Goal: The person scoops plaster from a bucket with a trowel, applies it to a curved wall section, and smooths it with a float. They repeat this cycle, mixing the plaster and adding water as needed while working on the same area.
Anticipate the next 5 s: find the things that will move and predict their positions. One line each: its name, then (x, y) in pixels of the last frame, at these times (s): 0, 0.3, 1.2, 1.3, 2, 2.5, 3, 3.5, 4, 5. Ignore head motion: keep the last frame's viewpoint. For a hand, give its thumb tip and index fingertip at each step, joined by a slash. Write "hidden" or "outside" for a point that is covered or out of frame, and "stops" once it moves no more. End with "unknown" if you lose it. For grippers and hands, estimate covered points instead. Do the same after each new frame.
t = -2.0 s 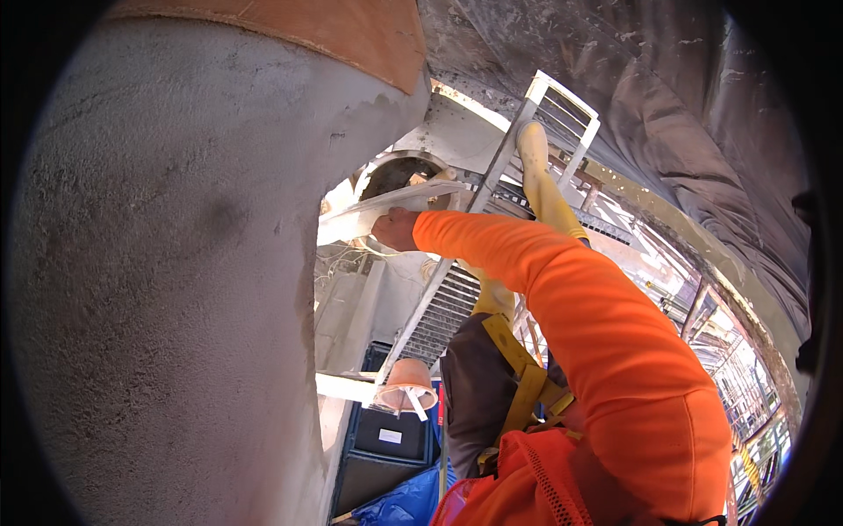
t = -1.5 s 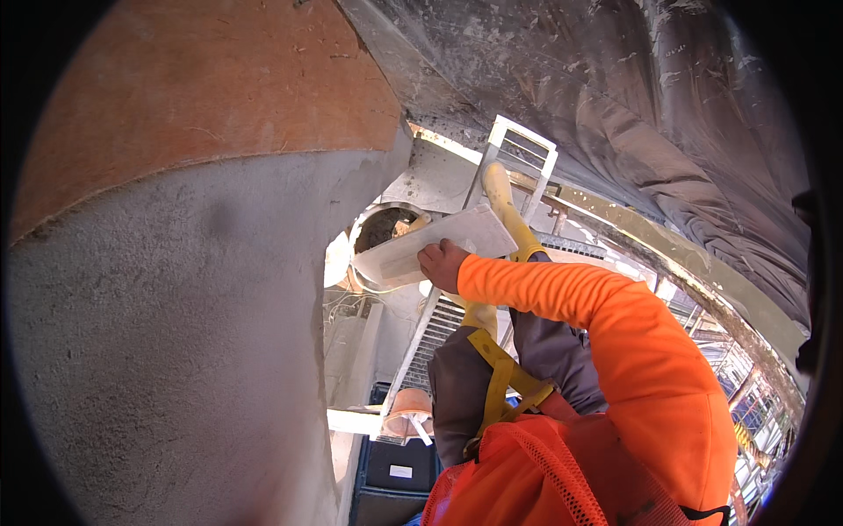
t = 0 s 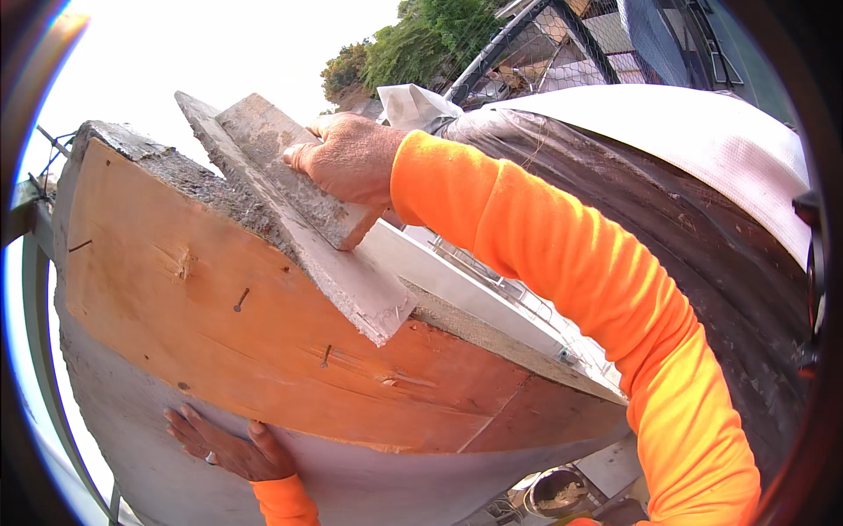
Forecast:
wooden plastering float: (296, 210) (248, 200) (229, 179) (210, 163) (210, 152) (235, 152) (259, 208) (296, 237) (330, 260) (216, 217)
right hand: (289, 170)/(304, 154) (218, 163)/(239, 145) (190, 132)/(220, 129) (180, 129)/(209, 119) (162, 117)/(187, 125) (189, 123)/(219, 116) (251, 173)/(264, 153) (288, 194)/(299, 176) (350, 233)/(348, 204) (246, 205)/(248, 171)

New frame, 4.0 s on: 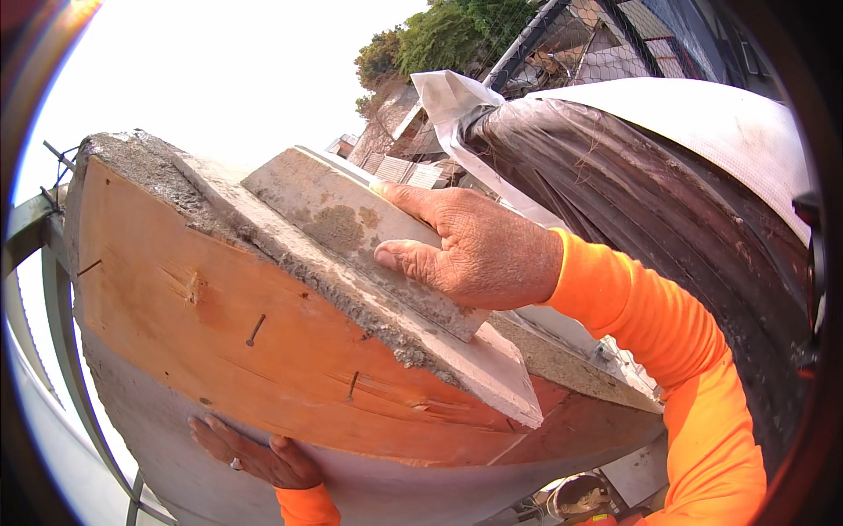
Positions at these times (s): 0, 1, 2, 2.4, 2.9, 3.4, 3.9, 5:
wooden plastering float: (358, 276) (234, 225) (338, 267) (440, 317) (603, 383) (582, 373) (682, 451) (675, 448)
left hand: (281, 441)/(209, 417) (277, 437)/(206, 416) (273, 438)/(204, 415) (272, 436)/(199, 411) (264, 437)/(197, 408) (274, 442)/(204, 414) stops
right hand: (379, 249)/(378, 211) (265, 211)/(267, 174) (343, 228)/(348, 209) (454, 305)/(445, 254) (619, 382)/(620, 361) (616, 381)/(613, 351) (686, 448)/(696, 441) (684, 451)/(694, 437)

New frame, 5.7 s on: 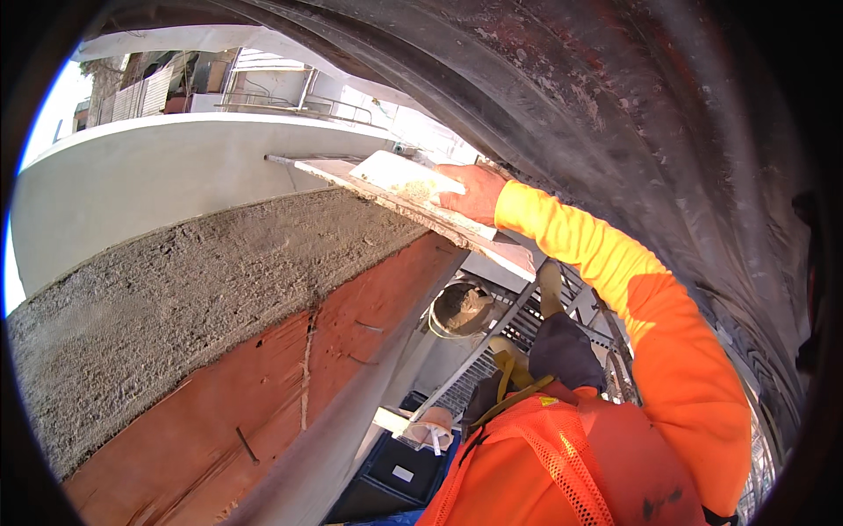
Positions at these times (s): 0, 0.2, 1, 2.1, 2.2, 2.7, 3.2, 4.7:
wooden plastering float: (411, 201) (320, 224) (202, 276) (570, 306) (556, 315) (450, 382) (418, 406) (428, 326)
right hand: (439, 199)/(439, 175) (351, 211)/(348, 181) (210, 236)/(220, 180) (588, 315)/(589, 286) (575, 332)/(569, 307) (454, 407)/(442, 401) (524, 374)/(526, 366) (497, 303)/(492, 296)

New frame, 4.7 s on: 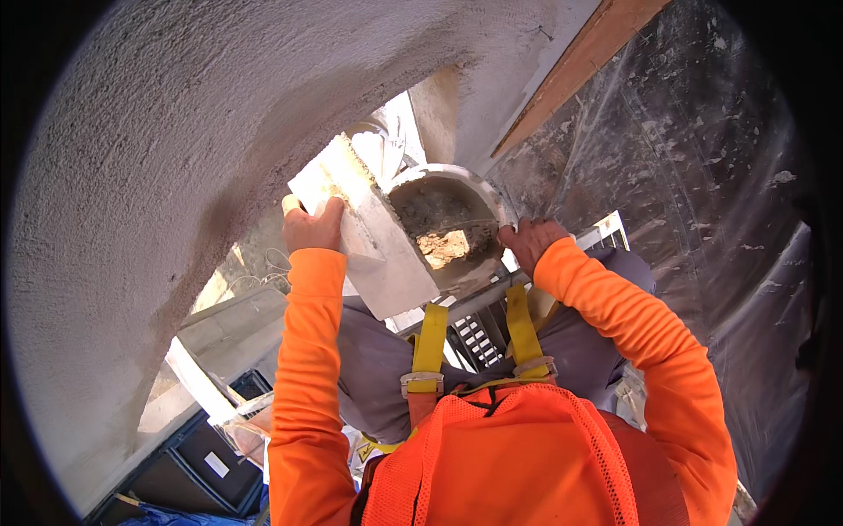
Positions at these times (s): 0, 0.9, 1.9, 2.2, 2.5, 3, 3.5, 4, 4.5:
wooden plastering float: (362, 230) (389, 246) (367, 240) (359, 261) (360, 269) (279, 300) (289, 387) hidden hidden
metal trowel with wooden handle: (490, 239) (445, 238) (473, 222) (437, 240) (405, 287) (461, 216) (449, 239) (446, 236) (452, 227)
left hand: (335, 200)/(312, 207) (371, 235)/(351, 229) (346, 233)/(338, 227) (320, 247)/(332, 237) (331, 268)/(341, 255) (247, 279)/(258, 266) (281, 386)/(260, 374) (356, 404)/(339, 403) (275, 294)/(258, 284)
right hand: (521, 249)/(515, 234) (498, 295)/(490, 267) (494, 297)/(501, 272) (472, 306)/(475, 276) (462, 314)/(453, 292) (498, 241)/(498, 231) (479, 248)/(484, 243) stops

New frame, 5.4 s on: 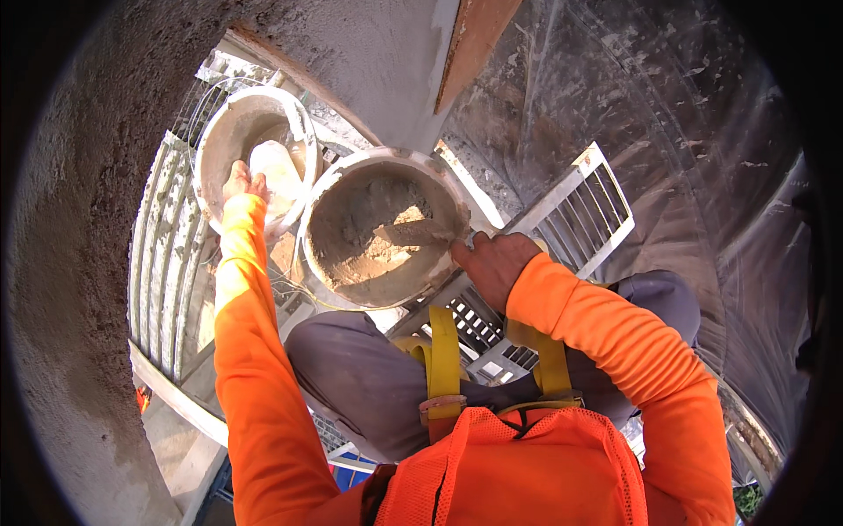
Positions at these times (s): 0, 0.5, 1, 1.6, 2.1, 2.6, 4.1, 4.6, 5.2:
metal trowel with wooden handle: (415, 234) (401, 239) (411, 234) (395, 182) (381, 207) (386, 249) (390, 257) (356, 211) (386, 277)
small translucent plastic cup: (275, 171) (263, 184) (283, 182) (254, 188) stops
left hand: (258, 176)/(249, 176) (247, 202)/(237, 213) (270, 200)/(258, 211) (269, 216)/(267, 218) (316, 236)/(324, 228) (327, 231)/(330, 213) (317, 228)/(317, 213) (307, 226)/(313, 215) (309, 229)/(312, 213)
right hand: (483, 273)/(467, 247) (462, 266)/(450, 248) (467, 258)/(454, 242) (420, 220)/(421, 206) (426, 227)/(429, 221) (428, 262)/(429, 254) (401, 276)/(400, 274) (388, 256)/(390, 249) (452, 318)/(435, 288)

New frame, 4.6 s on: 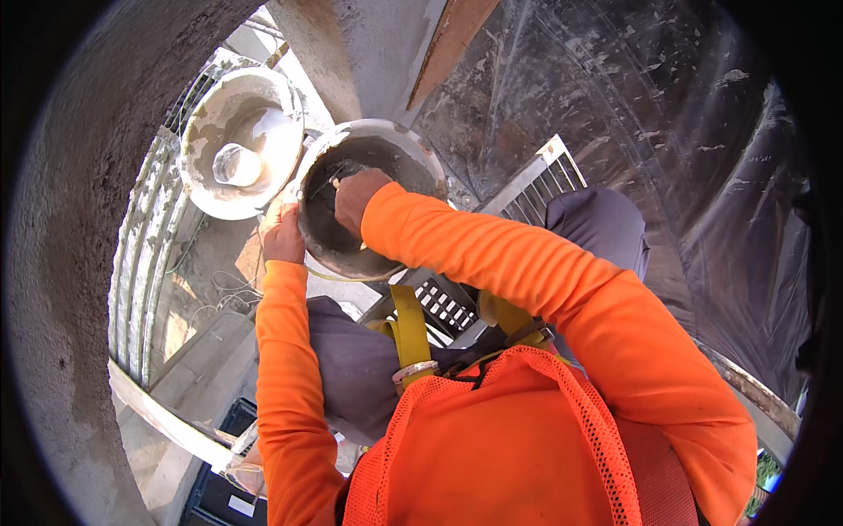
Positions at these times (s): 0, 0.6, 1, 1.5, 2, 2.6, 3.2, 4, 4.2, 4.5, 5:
metal trowel with wooden handle: (336, 187) (368, 240) (387, 193) (388, 220) (383, 232) (380, 230) (377, 189) (378, 206) (378, 196) (369, 218) (372, 216)
white bucket of grey plaster: (369, 200) (369, 197) (373, 205) (369, 207) (369, 207) (376, 213) (374, 213) (363, 212) (359, 212) (344, 225) (344, 225)
left hand: (288, 200)/(294, 191) (290, 202)/(293, 189) (306, 201)/(306, 199) (304, 199)/(306, 189) (304, 203)/(304, 189) (310, 203)/(311, 191) (314, 196)/(315, 186) (298, 204)/(297, 190) (287, 217)/(287, 210) (267, 232)/(257, 225) (231, 181)/(233, 172)
right hand: (365, 229)/(367, 224) (432, 278)/(415, 249) (421, 218)/(409, 195) (433, 248)/(413, 219) (423, 255)/(407, 232) (415, 247)/(417, 233) (423, 210)/(410, 189) (419, 225)/(401, 202) (415, 225)/(408, 206) (410, 238)/(411, 224) (409, 242)/(404, 226)

